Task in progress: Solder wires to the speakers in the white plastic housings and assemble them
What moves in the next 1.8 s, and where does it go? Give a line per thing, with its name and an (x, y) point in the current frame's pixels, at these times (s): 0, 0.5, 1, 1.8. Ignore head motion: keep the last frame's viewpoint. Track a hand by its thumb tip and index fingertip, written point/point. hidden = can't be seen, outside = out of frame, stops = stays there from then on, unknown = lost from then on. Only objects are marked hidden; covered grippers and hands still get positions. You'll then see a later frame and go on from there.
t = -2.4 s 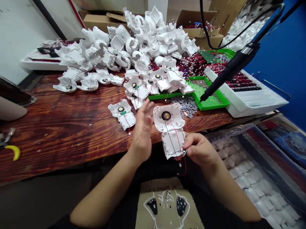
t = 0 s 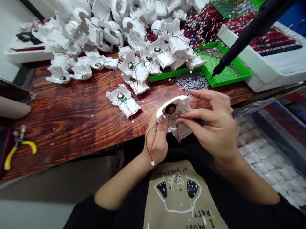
left hand: (165, 117)/(170, 103) (167, 122)/(170, 104) (167, 124)/(170, 106) unknown
right hand: (180, 118)/(181, 116) (181, 114)/(181, 116) (180, 112)/(192, 107) (153, 86)/(154, 88)

